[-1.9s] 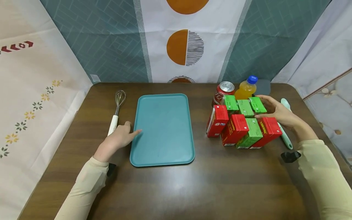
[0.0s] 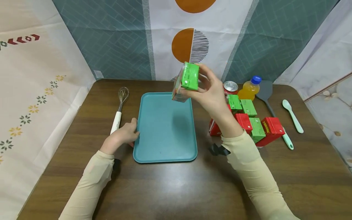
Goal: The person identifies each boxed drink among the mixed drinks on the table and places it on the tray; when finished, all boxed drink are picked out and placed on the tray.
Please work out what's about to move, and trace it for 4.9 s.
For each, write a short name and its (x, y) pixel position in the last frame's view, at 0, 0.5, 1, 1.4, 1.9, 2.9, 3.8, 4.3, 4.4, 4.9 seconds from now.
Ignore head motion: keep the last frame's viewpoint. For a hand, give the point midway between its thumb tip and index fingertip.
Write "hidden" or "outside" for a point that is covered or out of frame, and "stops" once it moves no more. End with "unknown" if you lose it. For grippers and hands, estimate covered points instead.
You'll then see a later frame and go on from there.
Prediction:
green-topped brown drink carton: (186, 82) (156, 94) (148, 97) stops
red drink carton: (271, 131) (271, 131) (271, 131) (271, 131) (271, 131) (271, 131) (272, 135) (278, 159) (275, 163) (240, 158)
right hand: (187, 77) (155, 88) (146, 91) (146, 90) (167, 105) (271, 125) (268, 137) (275, 159) (271, 164) (236, 160)

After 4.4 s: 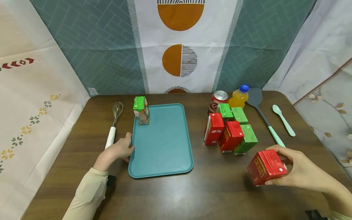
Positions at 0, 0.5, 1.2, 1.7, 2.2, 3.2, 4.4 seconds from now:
red drink carton: (267, 167) (231, 165) (173, 133) (160, 113) (157, 110) stops
right hand: (264, 169) (228, 167) (169, 130) (158, 110) (155, 105) (168, 107) (254, 131)

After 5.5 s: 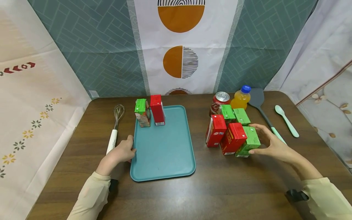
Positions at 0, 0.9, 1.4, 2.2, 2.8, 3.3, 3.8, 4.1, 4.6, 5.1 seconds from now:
green chrysanthemum tea carton: (249, 141) (263, 150) (248, 150) (188, 122) (176, 114) (175, 109) stops
right hand: (249, 138) (270, 150) (255, 148) (189, 121) (176, 108) (175, 104) (176, 106) (176, 115) (212, 124) (238, 127)

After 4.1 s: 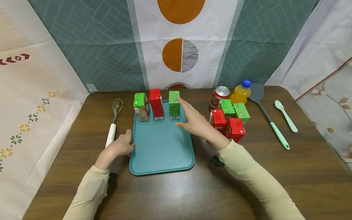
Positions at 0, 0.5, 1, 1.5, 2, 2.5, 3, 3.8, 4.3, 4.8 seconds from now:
red drink carton: (234, 130) (234, 130) (234, 130) (232, 134) (235, 141) (226, 141) (187, 132) (145, 127) (140, 126) (141, 125)
right hand: (175, 110) (211, 119) (238, 123) (232, 128) (236, 137) (227, 140) (184, 127) (139, 120) (133, 119) (154, 120)

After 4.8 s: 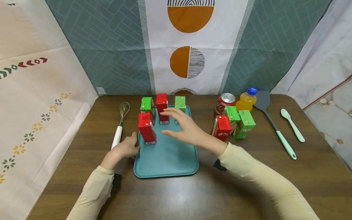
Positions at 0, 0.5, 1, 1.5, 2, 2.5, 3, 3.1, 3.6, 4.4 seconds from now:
green chrysanthemum tea carton: (244, 124) (244, 124) (244, 124) (244, 124) (246, 123) (260, 116) (260, 100) (252, 100) (204, 111) (170, 127)
right hand: (160, 123) (211, 114) (242, 109) (243, 121) (243, 120) (262, 114) (267, 100) (259, 99) (204, 108) (165, 121)

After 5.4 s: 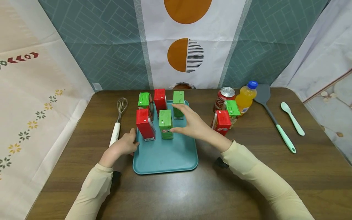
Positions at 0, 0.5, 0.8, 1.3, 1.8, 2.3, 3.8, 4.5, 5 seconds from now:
green-topped beige drink carton: (232, 111) (232, 111) (232, 111) (232, 111) (232, 112) (241, 107) (188, 124) (183, 125) (183, 125)
right hand: (169, 117) (199, 116) (221, 114) (235, 110) (232, 110) (242, 104) (186, 120) (183, 119) (206, 113)

